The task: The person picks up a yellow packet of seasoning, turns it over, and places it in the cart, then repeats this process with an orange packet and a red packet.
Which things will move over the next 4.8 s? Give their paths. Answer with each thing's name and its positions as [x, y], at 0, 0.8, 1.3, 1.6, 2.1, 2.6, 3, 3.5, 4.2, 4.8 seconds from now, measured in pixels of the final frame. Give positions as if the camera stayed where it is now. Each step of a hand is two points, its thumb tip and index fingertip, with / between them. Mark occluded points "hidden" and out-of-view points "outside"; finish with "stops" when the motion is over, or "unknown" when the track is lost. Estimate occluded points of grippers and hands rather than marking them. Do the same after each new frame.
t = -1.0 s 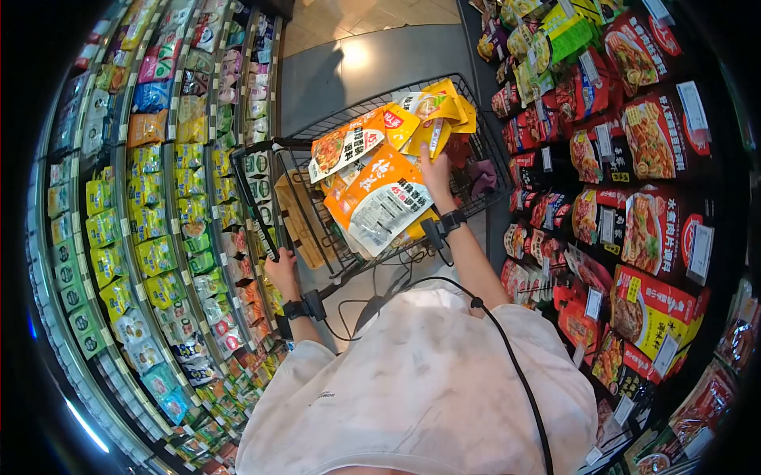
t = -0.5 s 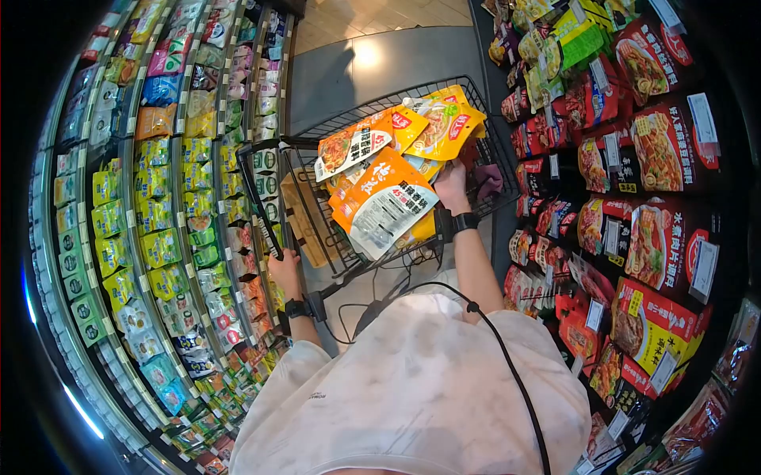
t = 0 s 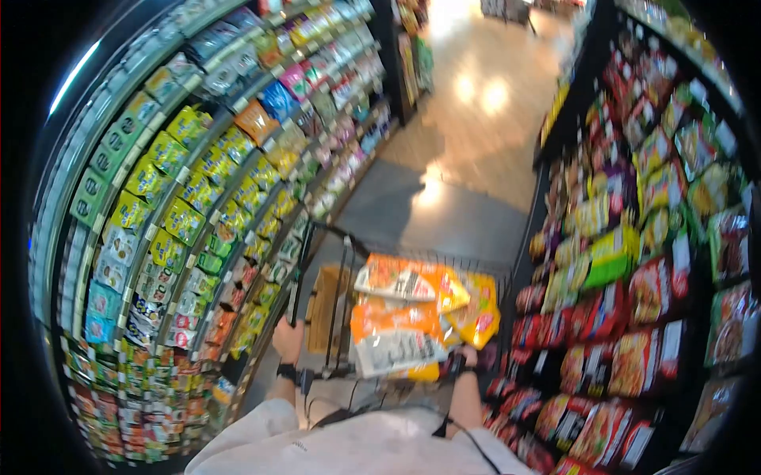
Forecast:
red seasoning packet: hidden hidden [472, 367] [462, 406] outside outside hidden hidden hidden hidden
left hand: [298, 320]/[290, 322] [299, 318]/[296, 322] [305, 303]/[296, 300] [316, 309]/[299, 288] outside outside unknown
right hand: [453, 353]/[458, 346] [481, 326]/[483, 324] [484, 368]/[481, 364] [479, 430]/[479, 422] outside outside unknown

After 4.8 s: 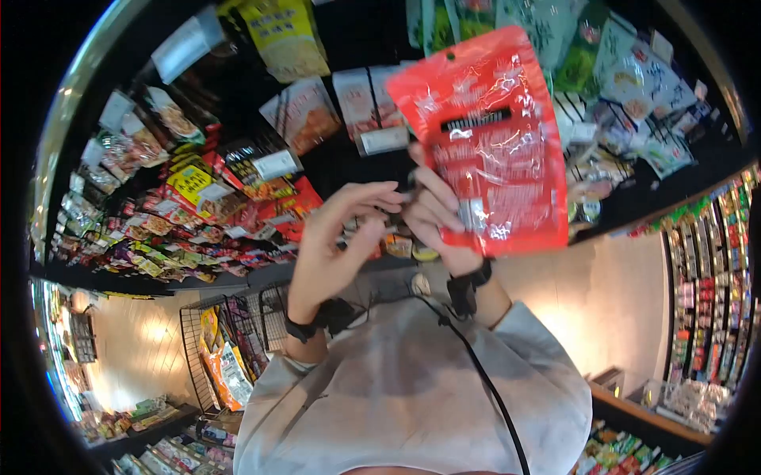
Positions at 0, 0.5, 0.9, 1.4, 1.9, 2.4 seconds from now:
red seasoning packet: [490, 145] [378, 125] [412, 105] [400, 57] [401, 47] [381, 22]
white and blue price tag: [458, 0] [458, 0] [458, 0] outside outside outside
left hand: [378, 219]/[391, 188] [360, 147]/[349, 128] [355, 85]/[290, 45] [334, 16]/outside [344, 26]/outside [360, 53]/[352, 25]
right hand: [460, 165]/[418, 151] [414, 143]/[433, 98] [439, 111]/[466, 65] [417, 70]/[467, 3] [412, 58]/[458, 2] [400, 22]/[408, 8]

